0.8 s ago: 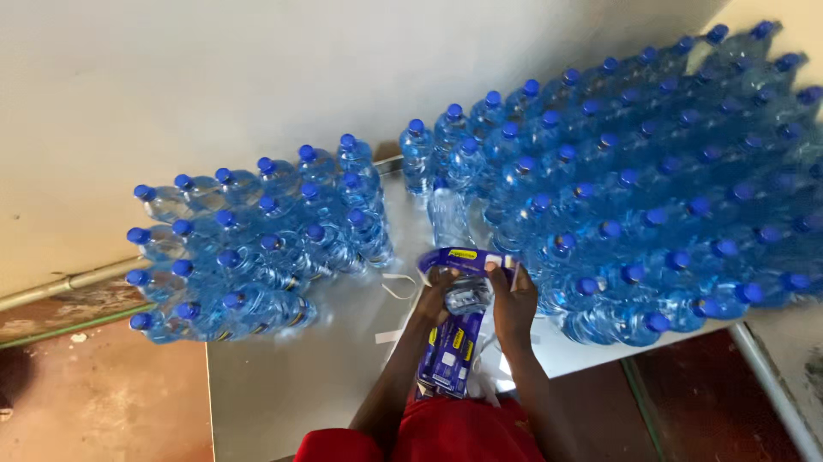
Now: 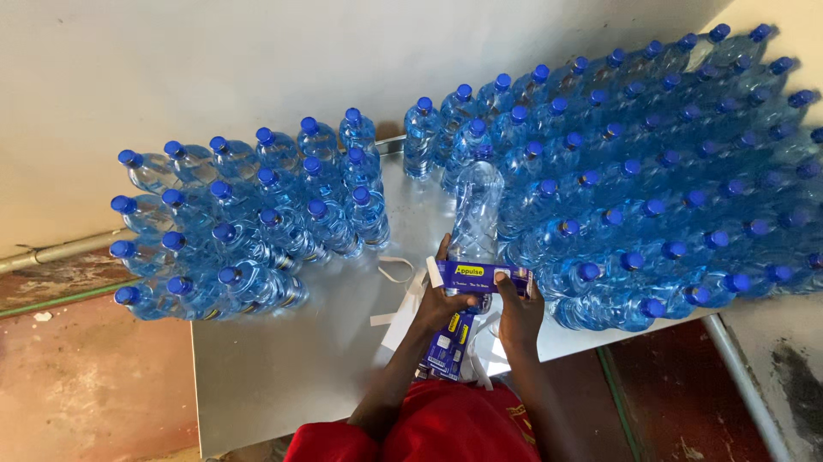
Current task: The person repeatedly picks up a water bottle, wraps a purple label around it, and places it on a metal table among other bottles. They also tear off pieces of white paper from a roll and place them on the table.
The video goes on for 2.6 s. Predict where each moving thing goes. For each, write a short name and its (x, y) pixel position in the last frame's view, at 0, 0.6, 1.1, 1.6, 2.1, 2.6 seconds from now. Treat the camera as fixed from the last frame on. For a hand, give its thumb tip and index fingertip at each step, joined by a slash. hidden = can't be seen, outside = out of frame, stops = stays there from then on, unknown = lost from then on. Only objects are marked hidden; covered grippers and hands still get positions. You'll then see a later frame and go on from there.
clear water bottle with blue cap: (476, 228) (474, 216) (485, 228) (470, 215) (529, 230) (515, 252)
purple bottle label: (480, 277) (481, 277) (473, 287) (450, 277) (464, 269) (459, 310)
left hand: (489, 303)/(464, 245) (484, 307)/(444, 235) (476, 315)/(446, 239) (470, 297)/(441, 232) (456, 345)/(433, 307) (488, 342)/(467, 263)
right hand: (489, 277)/(505, 265) (494, 278)/(506, 268) (502, 276)/(501, 272) (511, 274)/(483, 253) (515, 213)/(562, 201) (525, 288)/(482, 233)

